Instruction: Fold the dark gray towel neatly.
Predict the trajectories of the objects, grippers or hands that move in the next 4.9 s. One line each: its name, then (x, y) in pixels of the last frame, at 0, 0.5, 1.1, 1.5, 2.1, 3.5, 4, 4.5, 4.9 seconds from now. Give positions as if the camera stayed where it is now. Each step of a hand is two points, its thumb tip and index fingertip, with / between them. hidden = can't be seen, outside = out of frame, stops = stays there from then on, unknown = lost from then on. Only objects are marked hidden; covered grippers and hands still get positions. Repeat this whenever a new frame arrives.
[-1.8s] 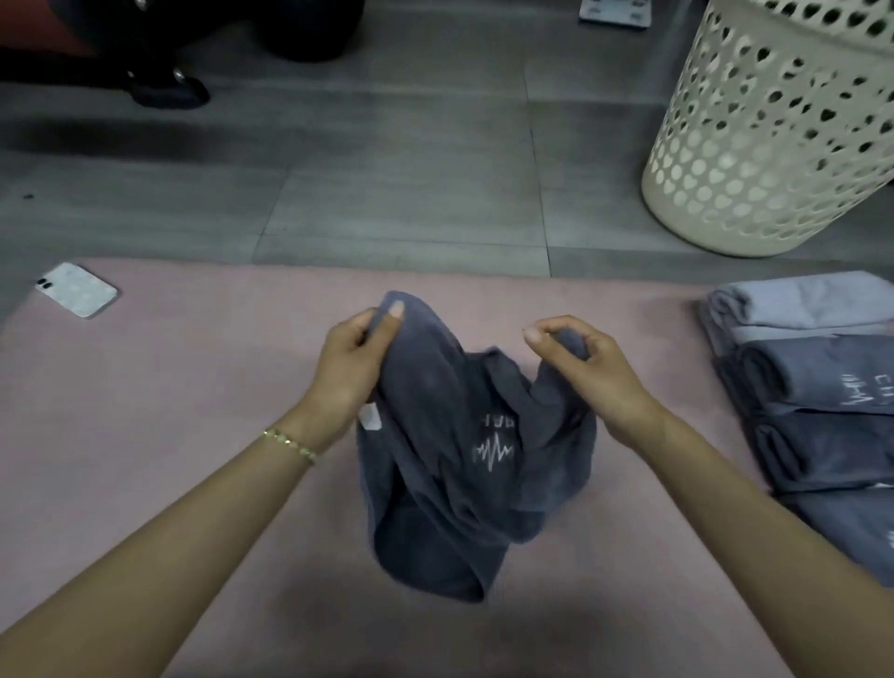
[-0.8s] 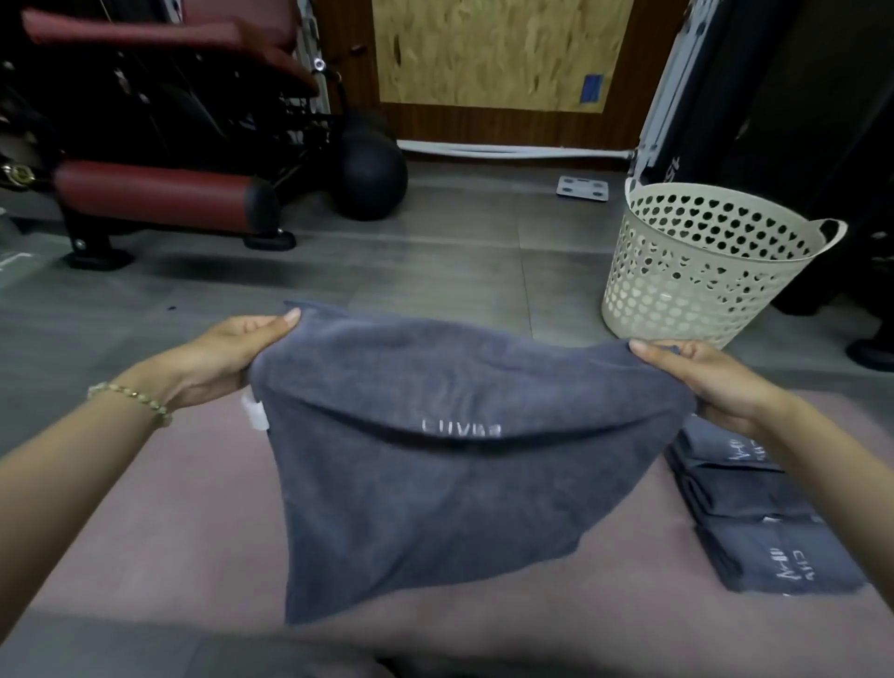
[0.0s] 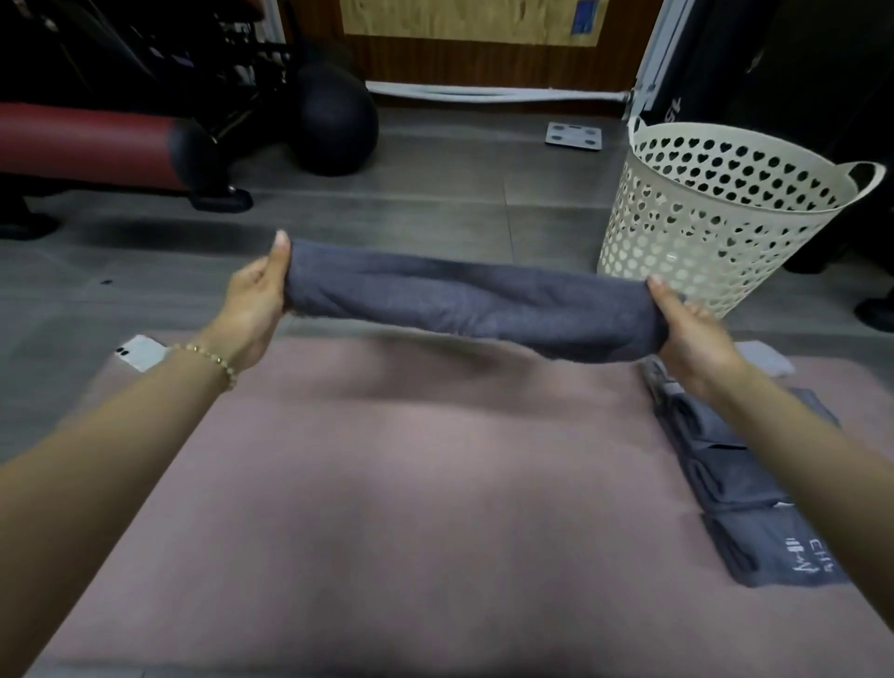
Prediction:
dark gray towel with white tag: (472, 302) (450, 494) (448, 495) (449, 495) (448, 496) (449, 468) stops
left hand: (285, 231)/(316, 256) (314, 473)/(327, 492) (346, 445)/(344, 446) (354, 423)/(351, 440) (353, 405)/(340, 409) (356, 420)/(358, 428) (364, 466)/(359, 475) (347, 480)/(329, 481) (369, 460)/(368, 465)
right hand: (643, 270)/(621, 296) (566, 496)/(553, 514) (545, 458)/(548, 465) (544, 447)/(546, 457) (545, 421)/(553, 421) (536, 424)/(538, 429) (534, 474)/(541, 479) (548, 491)/(560, 498) (507, 473)/(506, 471)

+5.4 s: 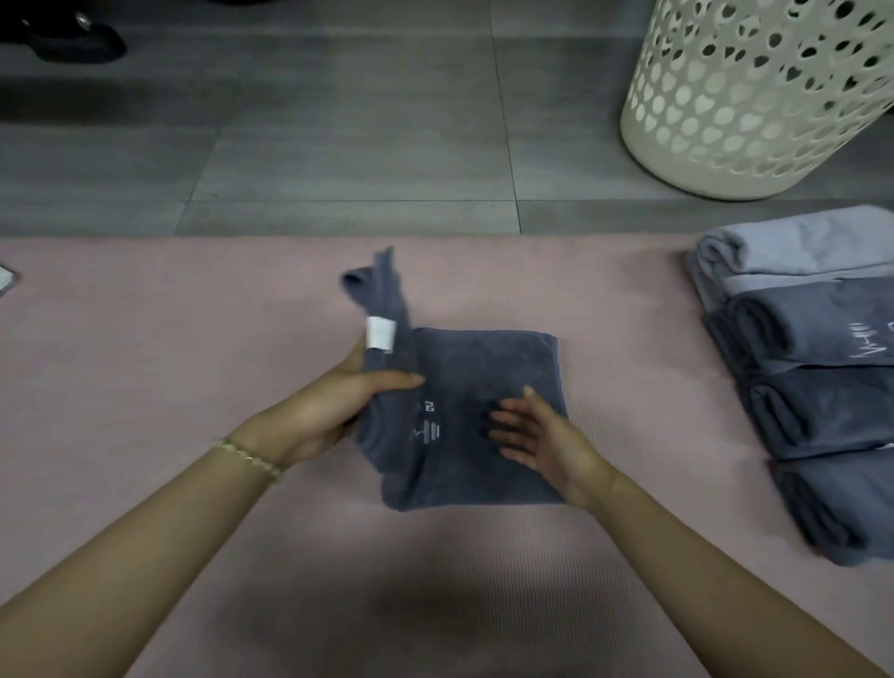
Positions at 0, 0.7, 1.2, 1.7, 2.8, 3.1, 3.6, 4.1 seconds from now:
dark gray towel with white tag: (454, 417) (492, 415) (489, 421) (549, 454) (539, 448) (548, 453) (561, 458) (538, 459)
left hand: (424, 380)/(421, 334) (466, 422)/(441, 385) (463, 375)/(434, 385) (473, 439)/(471, 444) (484, 556)/(518, 450) (530, 481)/(500, 476) (488, 412)/(474, 436) (496, 431)/(470, 454)
right hand: (521, 386)/(494, 404) (550, 390)/(557, 408) (531, 468)/(547, 453) (640, 411)/(661, 439) (534, 555)/(550, 484) (564, 515)/(576, 521) (605, 443)/(609, 441) (553, 449)/(571, 434)

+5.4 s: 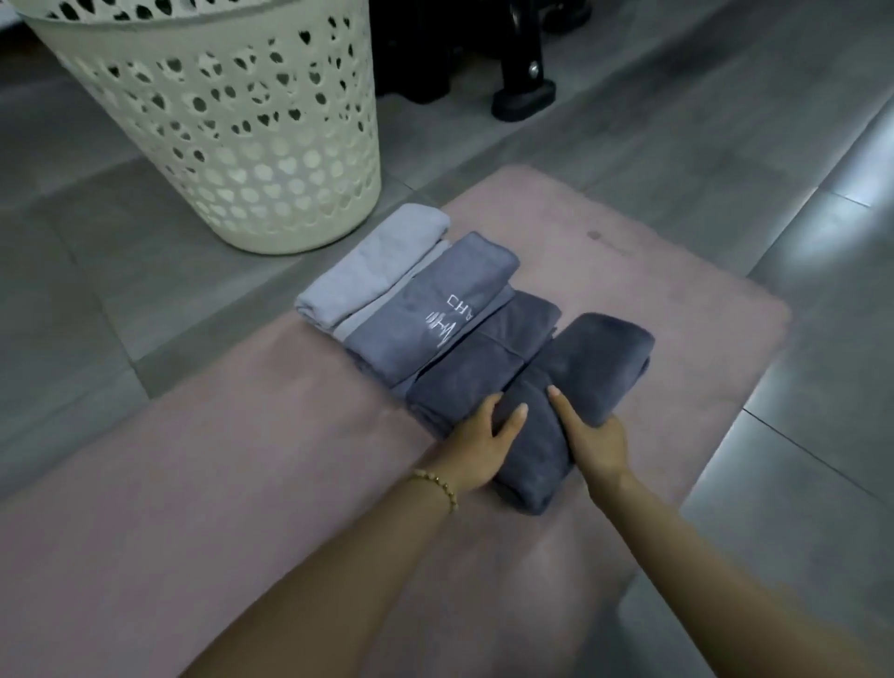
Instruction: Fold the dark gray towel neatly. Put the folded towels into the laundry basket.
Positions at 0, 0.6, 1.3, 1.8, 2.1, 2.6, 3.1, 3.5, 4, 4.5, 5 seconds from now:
dark gray towel with white tag: (576, 391) (581, 359) outside outside outside outside outside outside (24, 289) (67, 297) (52, 255)
white perforated laundry basket: (237, 112) (237, 112) (237, 112) (217, 49) (248, 59) (98, 28) outside stops
left hand: (530, 406)/(515, 398) (549, 357)/(540, 372) outside outside (93, 35)/(97, 62) outside outside outside outside outside outside
right hand: (549, 386)/(558, 397) (560, 347)/(539, 368) outside outside outside outside outside outside/(3, 223) outside/(71, 231) (68, 324)/(84, 276) outside

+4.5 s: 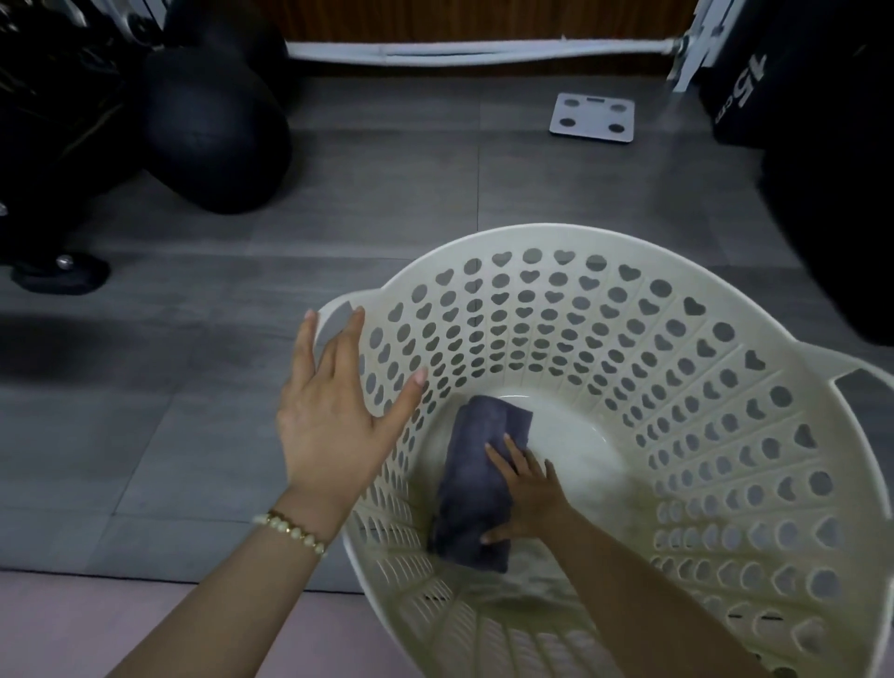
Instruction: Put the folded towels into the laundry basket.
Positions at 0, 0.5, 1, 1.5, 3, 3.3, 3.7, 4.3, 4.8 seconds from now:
dark gray towel with white tag: (478, 481) (495, 467) stops
plain dark gray folded towel: outside outside outside outside outside outside outside (636, 422) (551, 487)
slate gray folded towel with logo: outside outside outside outside hidden outside outside (596, 338) hidden
left hand: (417, 363)/(354, 317) (462, 414)/(412, 331) outside outside outside outside unknown
right hand: (472, 533)/(493, 446) (573, 458)/(598, 374) outside outside outside outside unknown

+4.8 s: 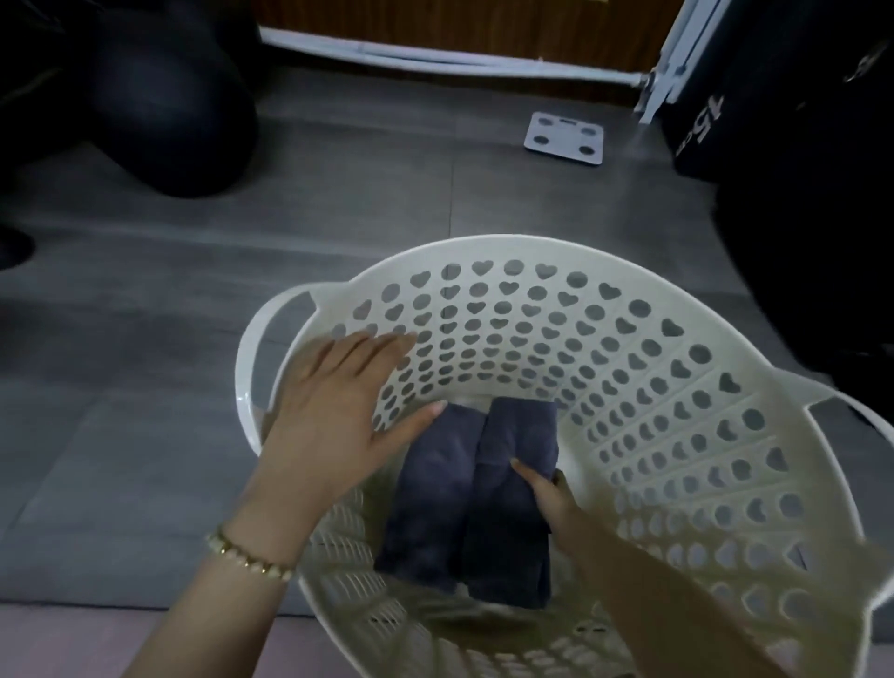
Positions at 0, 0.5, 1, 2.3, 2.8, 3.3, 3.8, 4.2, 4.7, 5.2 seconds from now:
plain dark gray folded towel: (511, 500) (511, 510) (512, 521) (532, 503) stops
dark gray folded towel with logo: hidden hidden hidden outside outside outside outside outside (511, 427) (425, 469)
plain light gray folded towel: outside outside outside outside outside outside outside outside (488, 562) (460, 545)
left hand: (435, 402)/(408, 349) (431, 409)/(402, 346) (438, 421)/(412, 353) outside outside outside outside outside (354, 473)/(338, 405) (345, 441)/(358, 404)
right hand: (506, 454)/(525, 465) (492, 474)/(535, 441) (501, 473)/(525, 435) outside outside outside outside outside (518, 402)/(522, 388) (428, 448)/(464, 436)

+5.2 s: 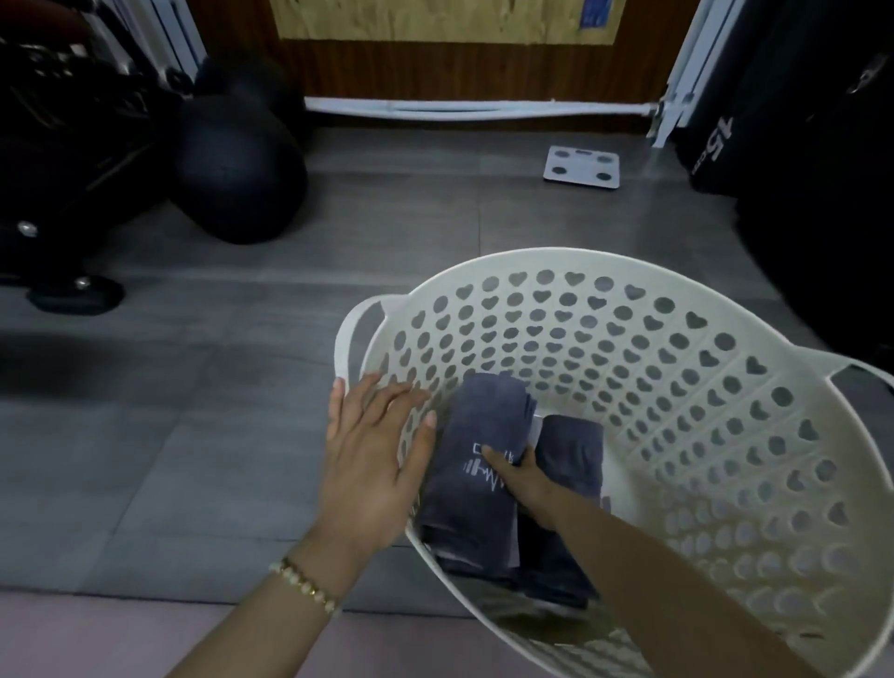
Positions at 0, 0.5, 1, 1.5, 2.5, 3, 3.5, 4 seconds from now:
plain light gray folded towel: (513, 538) (517, 527) (529, 506) (542, 485) (542, 485) (542, 485) (542, 485) hidden
light gray folded towel with logo: outside outside outside outside outside outside (627, 439) (554, 482)
left hand: (425, 410)/(428, 388) (435, 422)/(429, 397) (817, 572)/(749, 519) outside outside outside (514, 447)/(493, 413) (491, 419)/(487, 395)
right hand: (480, 442)/(511, 435) (525, 436)/(556, 408) outside outside outside outside (649, 425)/(660, 413) (564, 474)/(580, 468)

